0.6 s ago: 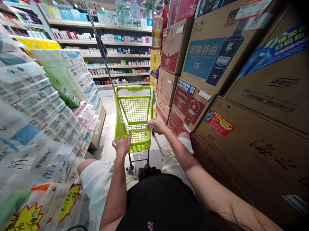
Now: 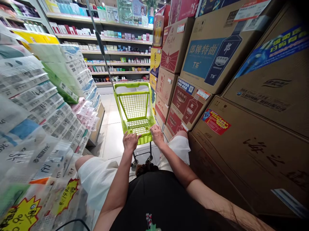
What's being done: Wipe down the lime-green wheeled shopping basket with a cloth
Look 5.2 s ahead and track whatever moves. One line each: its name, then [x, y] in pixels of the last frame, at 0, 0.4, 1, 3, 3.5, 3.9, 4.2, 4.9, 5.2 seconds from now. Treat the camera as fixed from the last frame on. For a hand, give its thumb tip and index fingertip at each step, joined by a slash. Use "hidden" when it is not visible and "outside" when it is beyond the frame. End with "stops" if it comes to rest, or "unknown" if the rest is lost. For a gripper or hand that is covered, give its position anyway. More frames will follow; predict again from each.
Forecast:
lime-green wheeled shopping basket: [135, 116] [136, 116] [132, 115] [120, 115] [119, 116] [114, 115] [113, 117] [108, 120] [107, 120]
pale pink cloth: [154, 129] [155, 128] [157, 127] hidden [158, 122] [155, 125] [155, 125] [152, 131] [151, 130]
left hand: [140, 135]/[137, 137] [143, 137]/[141, 140] [143, 139]/[143, 136] [144, 138]/[142, 138] [144, 139]/[141, 139] [144, 138]/[142, 139] [145, 137]/[143, 137] [140, 134]/[141, 129] [135, 131]/[135, 131]

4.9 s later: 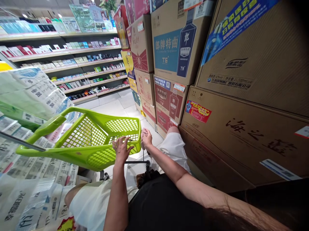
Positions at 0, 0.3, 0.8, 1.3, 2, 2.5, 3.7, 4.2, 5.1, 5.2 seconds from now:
lime-green wheeled shopping basket: [90, 140] [90, 140] [89, 136] [93, 139] [94, 142] [96, 141] [102, 139] [99, 139] [102, 138] [102, 137]
pale pink cloth: [143, 135] [142, 135] [140, 134] [143, 126] [146, 129] [144, 129] [137, 131] [141, 130] [118, 138] [116, 138]
left hand: [131, 144]/[130, 138] [125, 142]/[125, 142] [128, 138]/[128, 138] [130, 137]/[131, 133] [130, 138]/[132, 131] [123, 139]/[126, 134] [112, 144]/[114, 139] [75, 151]/[64, 150] [74, 147]/[60, 148] [76, 146]/[62, 147]
right hand: [144, 133]/[144, 128] [142, 134]/[141, 129] [139, 135]/[138, 132] [142, 128]/[141, 126] [144, 131]/[145, 125] [144, 132]/[142, 125] [137, 135]/[129, 132] [142, 134]/[136, 129] [119, 142]/[110, 138] [117, 143]/[108, 140]

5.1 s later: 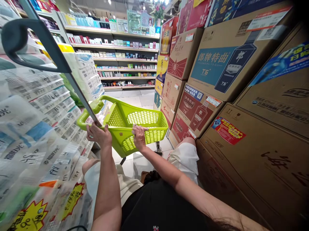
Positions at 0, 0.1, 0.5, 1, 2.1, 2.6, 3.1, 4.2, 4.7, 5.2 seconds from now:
lime-green wheeled shopping basket: [127, 125] [127, 124] [132, 123] [132, 123] [132, 122] [132, 122] [133, 118] [130, 115] stops
pale pink cloth: [139, 130] [137, 129] [128, 127] [128, 128] [146, 129] [163, 130] [160, 130] [161, 123] stops
left hand: [106, 124]/[96, 121] [107, 124]/[97, 122] [114, 125]/[106, 122] [111, 128]/[108, 121] [132, 121]/[135, 126] [132, 124]/[134, 125] [135, 122]/[136, 124] [130, 120]/[127, 124] [130, 121]/[128, 125] [133, 121]/[131, 125]
right hand: [138, 134]/[132, 127] [136, 134]/[130, 128] [126, 129]/[122, 125] [127, 134]/[122, 131] [148, 134]/[142, 130] [161, 132]/[165, 127] [161, 128]/[164, 125] [158, 123]/[161, 120] [160, 122]/[164, 120] [158, 124]/[161, 121]

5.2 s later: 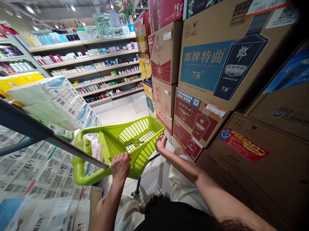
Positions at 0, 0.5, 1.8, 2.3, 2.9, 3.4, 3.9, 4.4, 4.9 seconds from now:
pale pink cloth: [160, 139] [163, 134] [156, 141] [156, 130] [151, 132] [145, 138] [137, 143] [127, 150] [132, 143]
left hand: [128, 155]/[128, 158] [133, 154]/[133, 157] [135, 151]/[135, 153] [136, 149]/[135, 151] [108, 159]/[110, 157] [114, 156]/[115, 158] [115, 154]/[117, 155] [115, 153]/[117, 154] [116, 152]/[117, 153]
right hand: [159, 141]/[160, 137] [161, 135]/[163, 132] [153, 145]/[155, 139] [156, 136]/[155, 129] [151, 140]/[144, 136] [145, 143]/[139, 142] unknown

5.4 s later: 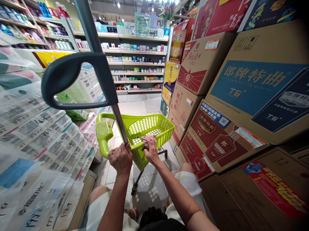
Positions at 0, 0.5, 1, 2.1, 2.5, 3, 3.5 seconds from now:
pale pink cloth: [146, 142] [148, 140] [141, 142] [144, 146] [142, 123] [140, 116] [149, 145]
left hand: [128, 145]/[127, 146] [128, 143]/[127, 145] [117, 145]/[120, 142] [128, 141]/[132, 145] [127, 144]/[132, 139] stops
right hand: [146, 149]/[143, 139] [151, 139]/[147, 135] [141, 146]/[135, 140] [141, 153]/[148, 145] [139, 129]/[145, 118] [139, 122]/[143, 112] [150, 147]/[149, 144]

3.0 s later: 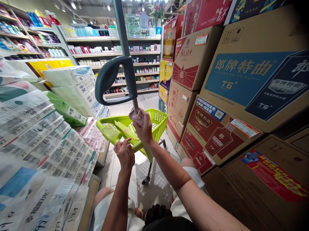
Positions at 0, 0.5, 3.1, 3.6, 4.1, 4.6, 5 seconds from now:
lime-green wheeled shopping basket: [135, 130] [138, 130] [149, 144] [151, 142] [155, 141] [154, 146] [153, 148]
pale pink cloth: [137, 116] [149, 145] [187, 104] [189, 118] [190, 131] [192, 134] [187, 141]
left hand: [128, 144]/[133, 140] [128, 144]/[133, 141] [147, 142]/[140, 145] [152, 139]/[146, 144] [159, 137]/[152, 143] [161, 141]/[154, 145] [162, 144]/[155, 148]
right hand: [135, 123]/[139, 112] [150, 147]/[149, 143] [183, 109]/[189, 105] unknown

